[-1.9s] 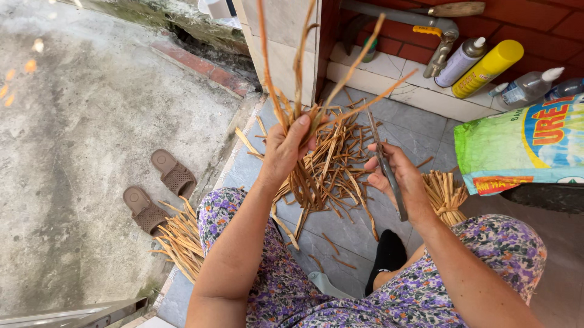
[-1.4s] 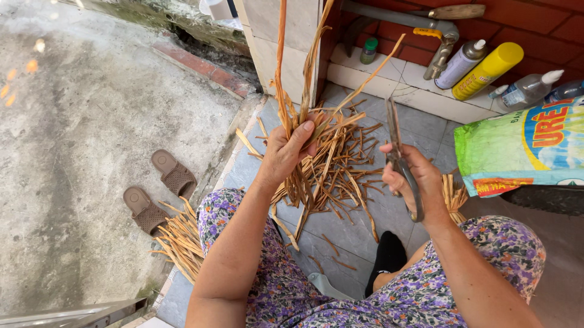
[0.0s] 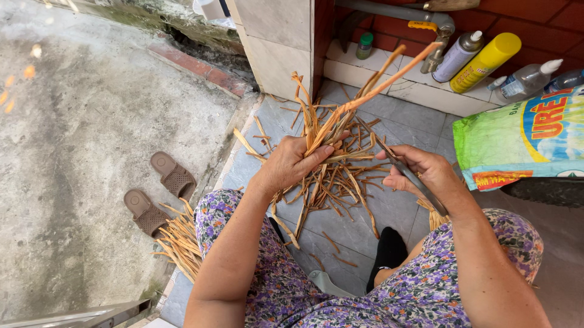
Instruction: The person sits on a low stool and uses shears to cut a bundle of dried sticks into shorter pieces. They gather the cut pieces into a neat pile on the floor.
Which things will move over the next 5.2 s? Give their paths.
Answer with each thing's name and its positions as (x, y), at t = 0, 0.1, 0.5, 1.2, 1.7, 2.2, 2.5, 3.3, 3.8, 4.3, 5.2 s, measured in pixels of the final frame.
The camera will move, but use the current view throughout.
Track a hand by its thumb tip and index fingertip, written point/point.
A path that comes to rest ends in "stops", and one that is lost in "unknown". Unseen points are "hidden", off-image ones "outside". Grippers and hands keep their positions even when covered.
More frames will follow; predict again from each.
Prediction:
metal shears with dark handles: (406, 171) (398, 164) (402, 169) (398, 157) (396, 159) (393, 151) (396, 155) (420, 144) (427, 130) (387, 170) (409, 153)
bundle of dried sticks: (315, 146) (317, 146) (316, 146) (303, 144) (296, 139) (299, 143) (304, 146) (304, 144) (302, 145) (321, 166) (318, 155)
left hand: (331, 149)/(342, 136) (332, 150)/(340, 137) (330, 150)/(325, 150) (318, 133)/(327, 131) (313, 130)/(320, 122) (319, 134)/(325, 129) (326, 141)/(330, 137) (322, 138)/(331, 127) (305, 131)/(319, 134) (321, 154)/(335, 162) (315, 144)/(332, 131)
right hand: (384, 185)/(381, 156) (384, 183)/(380, 155) (381, 181)/(381, 151) (381, 178)/(386, 145) (378, 179)/(381, 146) (376, 170)/(379, 146) (375, 167)/(380, 135) (397, 153)/(402, 125) (408, 142)/(409, 129) (362, 166)/(361, 144) (392, 164)/(391, 144)

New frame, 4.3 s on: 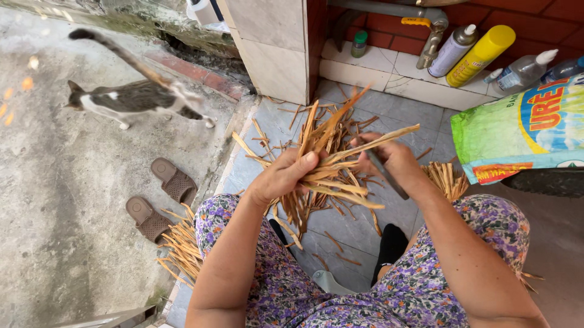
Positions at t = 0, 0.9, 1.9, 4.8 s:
metal shears with dark handles: (381, 167) (402, 148) (388, 158) hidden
bundle of dried sticks: (315, 166) (311, 155) (309, 158) (204, 295)
left hand: (314, 154)/(328, 161) (306, 144)/(323, 130) (309, 145)/(330, 138) (231, 305)/(214, 314)
right hand: (356, 164)/(353, 142) (386, 160)/(384, 140) (380, 177)/(374, 165) unknown

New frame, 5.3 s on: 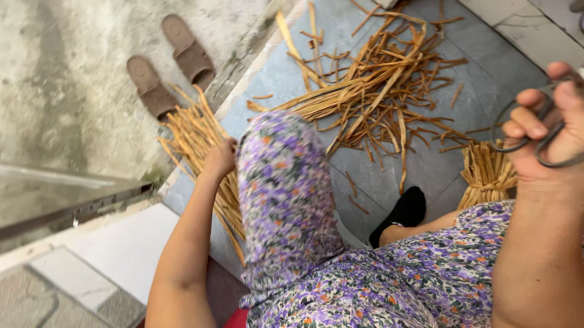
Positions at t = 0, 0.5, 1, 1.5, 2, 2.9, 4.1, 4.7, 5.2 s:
metal shears with dark handles: (549, 118) (545, 67) (562, 63) outside outside (531, 132) outside outside outside
bundle of dried sticks: (338, 93) (338, 96) (336, 96) (350, 31) (384, 13) (487, 86) (464, 114) (443, 109) (458, 126)
left hand: (240, 148)/(237, 141) (306, 125)/(297, 91) (302, 116)/(297, 106) (335, 51)/(337, 29) (402, 30)/(400, 17) (489, 94)/(492, 60) (496, 143)/(505, 131) (475, 133)/(476, 126) (502, 145)/(488, 135)
right hand: (564, 98)/(560, 91) (525, 77)/(522, 66) (535, 73)/(534, 57) (567, 84)/(572, 63) (547, 100)/(574, 75) (528, 94)/(502, 79) (554, 110)/outside (580, 120)/outside (567, 109)/outside

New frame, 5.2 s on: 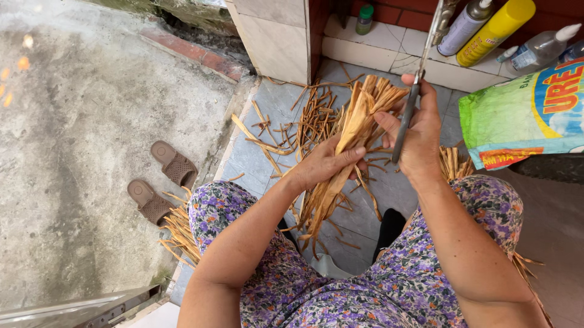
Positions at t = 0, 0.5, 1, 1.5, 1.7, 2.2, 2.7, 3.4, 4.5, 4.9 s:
metal shears with dark handles: (417, 84) (392, 94) (401, 94) (408, 96) (405, 96) (438, 93) (430, 96) (408, 95) (393, 138) (378, 138)
bundle of dried sticks: (347, 150) (341, 154) (346, 149) (337, 142) (342, 147) (336, 146) (323, 136) (331, 146) (307, 131) (300, 131)
left hand: (362, 150)/(363, 148) (358, 147)/(365, 146) (360, 155)/(363, 146) (352, 149)/(351, 140) (355, 157)/(351, 140) (348, 159)/(351, 155) (330, 131)/(335, 148) (337, 137)/(349, 160) (320, 126)/(322, 137) (315, 125)/(312, 132)
right hand: (376, 116)/(406, 78) (364, 124)/(391, 84) (370, 120)/(395, 88) (370, 126)/(403, 90) (368, 126)/(398, 91) (410, 120)/(432, 78) (405, 126)/(423, 88) (378, 127)/(404, 87) (381, 162)/(382, 122) (372, 165)/(376, 128)

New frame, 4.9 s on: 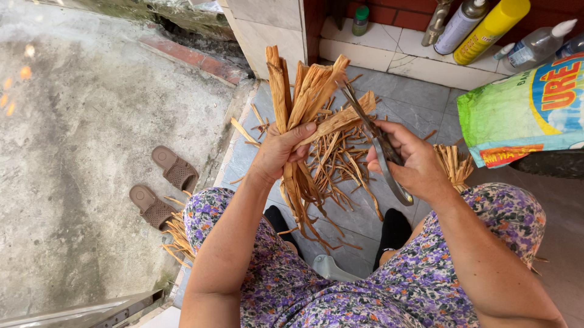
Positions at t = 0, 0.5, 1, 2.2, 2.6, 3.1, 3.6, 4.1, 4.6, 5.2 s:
metal shears with dark handles: (375, 137) (378, 138) (381, 138) (399, 112) (411, 111) (411, 124) (398, 111) (399, 106) (461, 127) (353, 212)
bundle of dried sticks: (297, 132) (295, 131) (294, 129) (302, 137) (314, 144) (315, 143) (313, 131) (371, 129) (379, 135) (275, 124)
left hand: (312, 126)/(309, 133) (314, 130)/(312, 139) (309, 127)/(314, 135) (319, 143)/(319, 142) (330, 157)/(329, 152) (329, 155)/(327, 149) (336, 144)/(332, 137) (376, 161)/(364, 135) (347, 115)/(379, 121) (256, 81)/(268, 69)
right hand: (370, 165)/(373, 127) (371, 161)/(377, 125) (371, 163)/(378, 124) (390, 136)/(387, 112) (395, 140)/(399, 105) (391, 141)/(397, 110) (376, 137)/(385, 102) (366, 129)/(385, 101) (383, 141)/(412, 119) (335, 222)/(329, 203)

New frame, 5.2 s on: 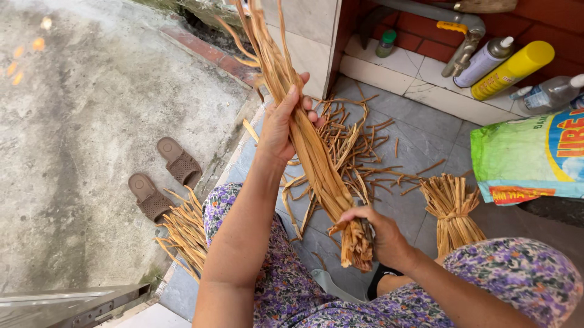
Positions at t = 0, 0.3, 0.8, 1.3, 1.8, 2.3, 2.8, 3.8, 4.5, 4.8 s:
metal shears with dark handles: (367, 228) (350, 242) (431, 174) (417, 174) (435, 174) (445, 170) (435, 171) (435, 197) (429, 211) (439, 179)
bundle of dried sticks: (303, 132) (295, 137) (298, 121) (340, 154) (343, 156) (349, 158) (347, 164) (347, 178) (353, 174) (331, 155)
left hand: (292, 88)/(304, 78) (289, 91)/(306, 86) (303, 111)/(324, 111) (353, 161)/(365, 167) (355, 170)/(362, 170) (358, 172)/(351, 164) (358, 177)/(352, 147) (352, 191)/(368, 156) (354, 187)/(363, 160) (330, 162)/(334, 156)
right hand: (347, 236)/(345, 216) (357, 249)/(335, 220) (404, 186)/(419, 145) (394, 187)/(403, 153) (410, 190)/(422, 155) (422, 181)/(429, 154) (415, 184)/(420, 160) (419, 214)/(417, 184) (396, 213)/(394, 186) (420, 199)/(419, 171)

